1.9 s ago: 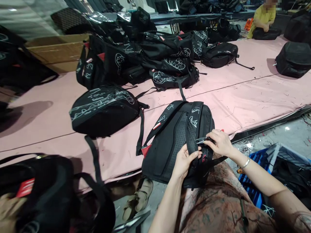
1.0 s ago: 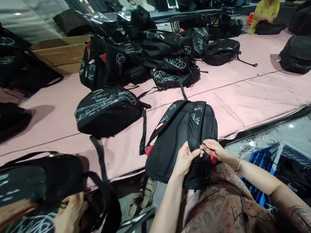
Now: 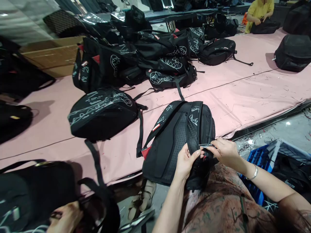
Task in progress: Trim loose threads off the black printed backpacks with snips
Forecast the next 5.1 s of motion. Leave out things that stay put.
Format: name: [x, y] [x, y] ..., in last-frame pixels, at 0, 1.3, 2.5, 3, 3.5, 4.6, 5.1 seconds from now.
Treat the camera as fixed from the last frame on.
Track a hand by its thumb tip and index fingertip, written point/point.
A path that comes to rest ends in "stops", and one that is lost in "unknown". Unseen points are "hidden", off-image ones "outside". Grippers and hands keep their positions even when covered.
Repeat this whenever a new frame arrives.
thread snips with red ribbon: [207, 146] [204, 140] [199, 138] [205, 144] [196, 142] [215, 118] [221, 111]
black printed backpack: [178, 144] [178, 144] [179, 145] [179, 146] [177, 147] [185, 127] [193, 110]
left hand: [202, 151]/[198, 146] [202, 152]/[198, 146] [195, 151]/[195, 146] stops
right hand: [208, 148]/[211, 147] [205, 141]/[208, 141] [196, 142]/[193, 137] [200, 146]/[201, 147] [200, 143]/[200, 142] [211, 118]/[212, 118] [215, 110]/[215, 112]

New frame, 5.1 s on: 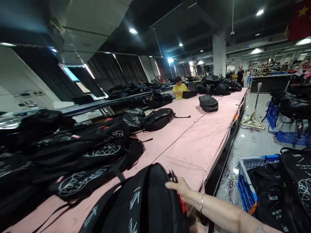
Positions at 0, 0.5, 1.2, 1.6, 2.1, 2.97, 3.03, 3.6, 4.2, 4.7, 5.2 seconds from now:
thread snips with red ribbon: [173, 179] [182, 179] outside outside outside outside outside outside outside [134, 212] [167, 175]
black printed backpack: [138, 206] [135, 224] outside hidden hidden hidden hidden hidden hidden outside outside
right hand: [166, 185]/[169, 185] [167, 188]/[169, 181] outside outside outside outside outside outside outside [127, 224]/[119, 214] [162, 179]/[158, 171]

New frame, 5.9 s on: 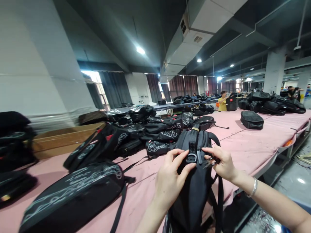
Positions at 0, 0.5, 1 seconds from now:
thread snips with red ribbon: [210, 157] [204, 156] [198, 155]
black printed backpack: [193, 181] [188, 185] [189, 185]
left hand: [191, 164]/[189, 152] [179, 161]/[180, 156] [182, 157]/[182, 162]
right hand: [209, 157]/[203, 150] [206, 157]/[203, 149] [200, 155]/[202, 155]

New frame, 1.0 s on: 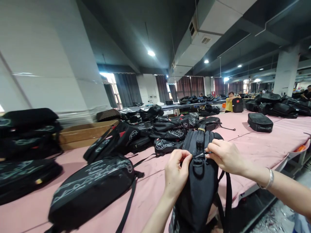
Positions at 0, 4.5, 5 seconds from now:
thread snips with red ribbon: [205, 154] hidden outside

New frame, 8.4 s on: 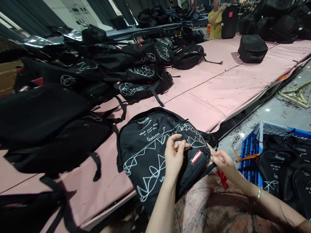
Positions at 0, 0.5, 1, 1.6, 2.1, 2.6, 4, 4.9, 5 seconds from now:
thread snips with red ribbon: [211, 151] [206, 169] [200, 171] [199, 171] [198, 170] [213, 151] [203, 150] [199, 156] [198, 156]
black printed backpack: [159, 155] [161, 158] [161, 159] [160, 160] [160, 160] [160, 159] [156, 162] stops
left hand: [186, 143]/[185, 138] [190, 163]/[191, 168] [182, 162]/[186, 164] [186, 161]/[189, 167] [187, 162]/[190, 167] [198, 179]/[200, 180] [207, 184]/[211, 180] [183, 182]/[194, 182] [183, 182]/[194, 182]
right hand: [213, 157]/[213, 159] [211, 169]/[207, 176] [205, 170]/[203, 178] [203, 171]/[208, 183] [200, 167]/[197, 176] [214, 154]/[210, 150] [206, 151]/[200, 151] [205, 154]/[198, 154] [203, 155]/[196, 155]

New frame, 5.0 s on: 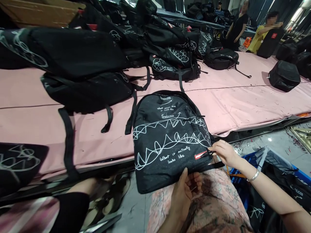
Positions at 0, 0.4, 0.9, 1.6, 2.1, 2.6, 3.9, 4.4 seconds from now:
thread snips with red ribbon: [209, 152] [205, 154] [216, 148] [216, 148] [213, 149] [213, 149] [204, 148] [207, 144]
right hand: [214, 153]/[208, 150] [211, 154]/[203, 152] [217, 149]/[215, 147] [217, 149]/[217, 149] [215, 149]/[216, 150] [214, 150]/[214, 149] [206, 150]/[205, 151] [208, 145]/[205, 145]

